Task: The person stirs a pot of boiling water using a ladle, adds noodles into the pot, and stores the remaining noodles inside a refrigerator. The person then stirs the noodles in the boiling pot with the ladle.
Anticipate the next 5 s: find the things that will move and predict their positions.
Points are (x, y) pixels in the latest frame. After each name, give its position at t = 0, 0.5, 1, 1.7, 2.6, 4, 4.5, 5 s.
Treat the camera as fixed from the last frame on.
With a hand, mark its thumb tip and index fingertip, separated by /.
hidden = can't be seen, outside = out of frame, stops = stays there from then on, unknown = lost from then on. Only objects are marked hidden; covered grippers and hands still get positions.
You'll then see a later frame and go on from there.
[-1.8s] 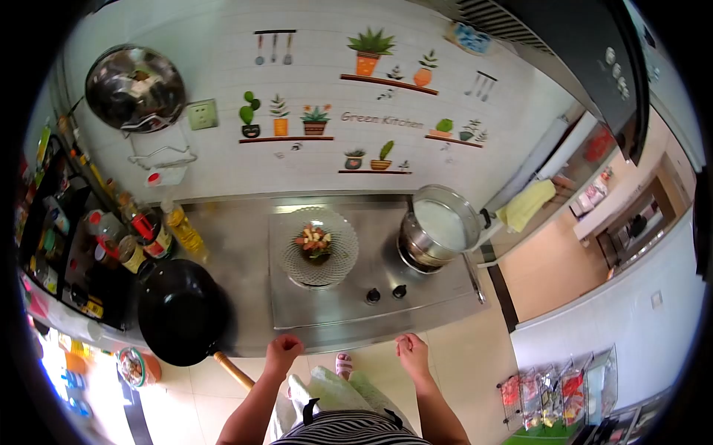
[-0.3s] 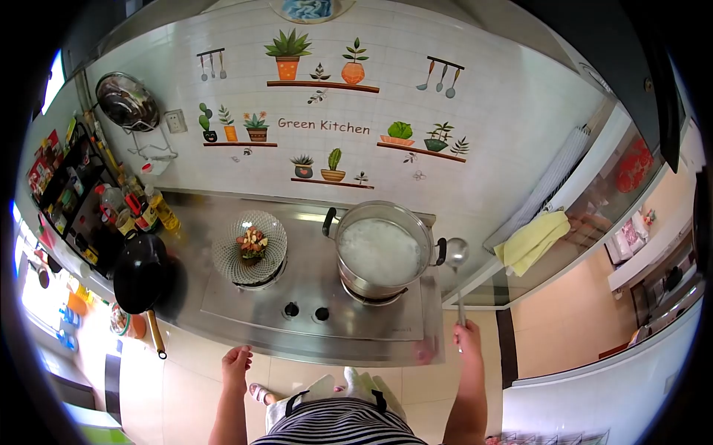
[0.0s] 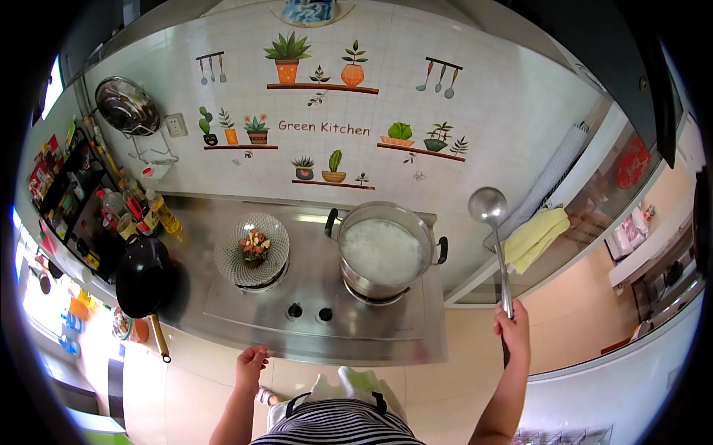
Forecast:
long-handled steel ladle: (501, 265) (448, 273) (428, 277) (384, 259) (420, 277) (428, 277) (438, 274) (443, 273)
left hand: (261, 350)/(266, 350) (262, 357)/(266, 357) (260, 364)/(265, 364) (258, 364)/(263, 364) (266, 363)/(271, 363) (329, 316)/(315, 316) (330, 314)/(318, 321) (314, 345)/(312, 354)
right hand: (497, 310)/(497, 310) (501, 297)/(495, 284) (474, 281)/(463, 270) (418, 283)/(413, 270) (460, 281)/(450, 269) (446, 323)/(453, 310) stops

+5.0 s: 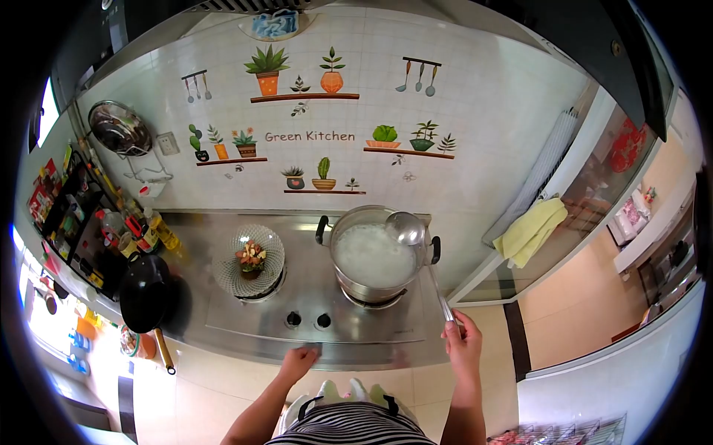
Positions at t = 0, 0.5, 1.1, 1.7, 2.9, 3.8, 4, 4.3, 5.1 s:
long-handled steel ladle: (431, 273) (418, 272) (413, 278) (411, 277) (411, 276) (404, 274) (407, 273) (416, 264) (428, 270)
left hand: (314, 352)/(313, 361) (285, 373)/(291, 377) (291, 376)/(296, 379) (285, 383)/(290, 384) (284, 376)/(289, 377) (288, 377)/(293, 378) (291, 376)/(295, 379) (292, 376)/(297, 380) (285, 379)/(290, 381)
right hand: (446, 323)/(450, 312) (435, 318)/(433, 308) (431, 336)/(427, 321) (427, 294)/(422, 300) (415, 293)/(415, 291) (435, 277)/(429, 279) (442, 276)/(434, 280) (455, 267)/(446, 271) (453, 284)/(442, 268)

